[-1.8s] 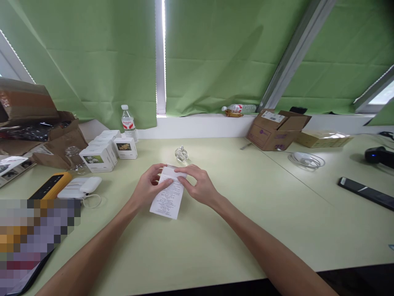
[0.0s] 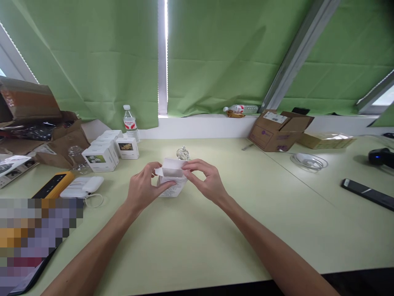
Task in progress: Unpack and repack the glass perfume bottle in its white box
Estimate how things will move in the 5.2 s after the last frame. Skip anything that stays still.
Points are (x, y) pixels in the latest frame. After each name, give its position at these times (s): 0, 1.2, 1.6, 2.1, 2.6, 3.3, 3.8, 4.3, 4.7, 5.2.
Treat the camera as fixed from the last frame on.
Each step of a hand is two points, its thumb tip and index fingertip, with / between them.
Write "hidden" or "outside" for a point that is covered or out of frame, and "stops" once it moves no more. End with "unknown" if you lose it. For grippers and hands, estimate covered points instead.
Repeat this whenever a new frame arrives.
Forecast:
white perfume box: (172, 180) (168, 176) (159, 177) (152, 167) (147, 169) stops
round glass perfume bottle: (183, 155) (183, 155) (183, 155) (183, 155) (183, 155) (181, 154) (180, 159) (180, 176) (176, 183) (173, 182)
silver perfume cap: (184, 149) (184, 149) (184, 149) (184, 149) (184, 149) (183, 150) (181, 155) (181, 170) (181, 181) (184, 182)
left hand: (172, 182)/(159, 169) (166, 174)/(156, 155) (155, 169)/(138, 158) (160, 181)/(164, 174) (174, 187)/(177, 185) (177, 192)/(181, 192) (175, 188)/(179, 186) (180, 188)/(176, 168) (181, 188)/(176, 170) (178, 186)/(176, 173)
right hand: (187, 173)/(182, 174) (189, 171)/(184, 161) (192, 171)/(190, 170) (193, 176)/(191, 168) (188, 167)/(197, 156) (180, 157)/(183, 155) (179, 163)/(181, 162) (179, 180)/(178, 177) (176, 197)/(176, 175) (181, 187)/(181, 180)

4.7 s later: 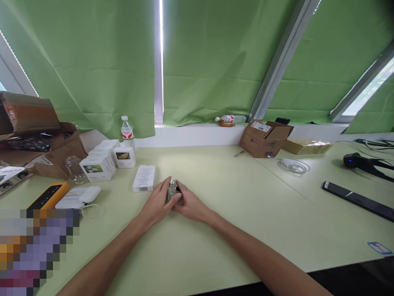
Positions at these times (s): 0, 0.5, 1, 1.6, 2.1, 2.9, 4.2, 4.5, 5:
silver perfume cap: (177, 188) (179, 189) (186, 183) (190, 181) (193, 183) (201, 178) hidden hidden hidden
left hand: (177, 195)/(173, 178) (174, 193)/(172, 180) (172, 193)/(170, 181) (170, 192)/(168, 182) (169, 192)/(168, 182) (170, 190)/(168, 182) (172, 194)/(173, 184) (174, 195)/(177, 186) (176, 195)/(181, 188)
right hand: (172, 205)/(172, 182) (177, 194)/(178, 187) (185, 188)/(183, 183) (192, 185)/(188, 180) (194, 185)/(190, 185) (200, 179)/(196, 177) (189, 181)/(186, 181) (184, 184)/(180, 182) (183, 184)/(179, 183)

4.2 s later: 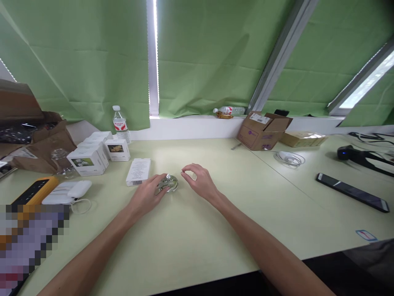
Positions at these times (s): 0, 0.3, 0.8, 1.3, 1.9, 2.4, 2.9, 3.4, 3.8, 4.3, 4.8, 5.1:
left hand: (167, 187)/(168, 177) (169, 188)/(173, 179) (171, 188)/(177, 181) (171, 188)/(176, 183) (171, 188)/(175, 185) (171, 188)/(174, 188) (171, 188)/(174, 175) (171, 187)/(174, 179) stops
right hand: (184, 174)/(182, 173) (179, 176)/(176, 175) (178, 177)/(174, 176) (176, 178)/(172, 177) (177, 179)/(172, 176) (176, 179)/(171, 177) (174, 178)/(171, 178) (174, 178)/(171, 179) (174, 178)/(172, 181) (173, 178)/(176, 182) (174, 180)/(173, 180) (171, 179)/(175, 182)

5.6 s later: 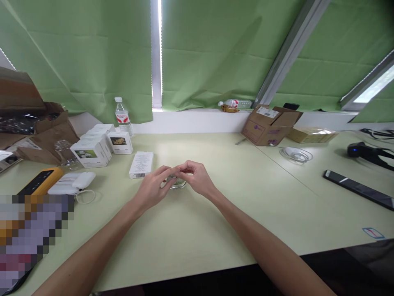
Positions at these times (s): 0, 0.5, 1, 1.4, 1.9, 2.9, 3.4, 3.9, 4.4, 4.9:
silver perfume cap: (200, 166) (200, 166) (200, 166) (200, 166) (200, 166) (200, 166) (200, 166) (200, 166) (200, 167) (189, 163)
right hand: (176, 172)/(178, 174) (176, 172)/(178, 173) (177, 173)/(177, 172) (176, 172)/(184, 176) (176, 172)/(187, 175) (175, 173)/(181, 173) (178, 169)/(178, 166) (200, 165)/(201, 163) (198, 170)/(195, 167) (191, 163)/(190, 159)

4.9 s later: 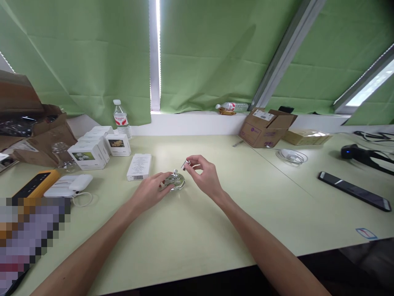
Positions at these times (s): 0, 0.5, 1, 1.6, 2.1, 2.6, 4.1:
silver perfume cap: (185, 165) (177, 168) (175, 172) stops
left hand: (173, 186)/(175, 177) (173, 186)/(175, 178) (172, 186)/(176, 178) (170, 186)/(176, 166) stops
right hand: (188, 165)/(187, 161) (180, 172)/(178, 165) (179, 174)/(174, 169) (178, 174)/(176, 166) (177, 174)/(173, 175) (176, 176)/(173, 176) (175, 178)/(179, 179)

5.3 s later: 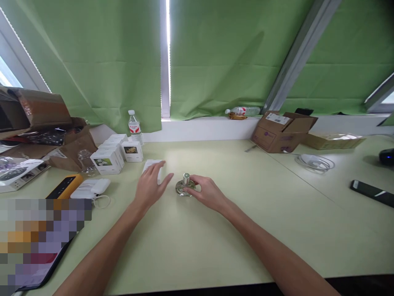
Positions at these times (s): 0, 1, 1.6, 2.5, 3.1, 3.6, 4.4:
white perfume box: (152, 169) (165, 174) (172, 173) (174, 173) stops
round glass perfume bottle: (185, 187) (189, 186) (190, 181) (190, 189) (184, 190) (181, 194) (194, 177)
silver perfume cap: (186, 178) (190, 177) (197, 170) (193, 177) (188, 183) (180, 192) (208, 170)
left hand: (174, 180)/(170, 163) (166, 184)/(155, 170) (169, 176)/(165, 165) (171, 181)/(169, 170) (173, 181)/(176, 166) (168, 182)/(177, 171) (171, 183)/(178, 177)
right hand: (186, 189)/(189, 188) (190, 188)/(193, 188) (193, 182)/(190, 179) (191, 192)/(193, 190) (185, 197)/(184, 191) (185, 201)/(181, 195) (199, 182)/(197, 173)

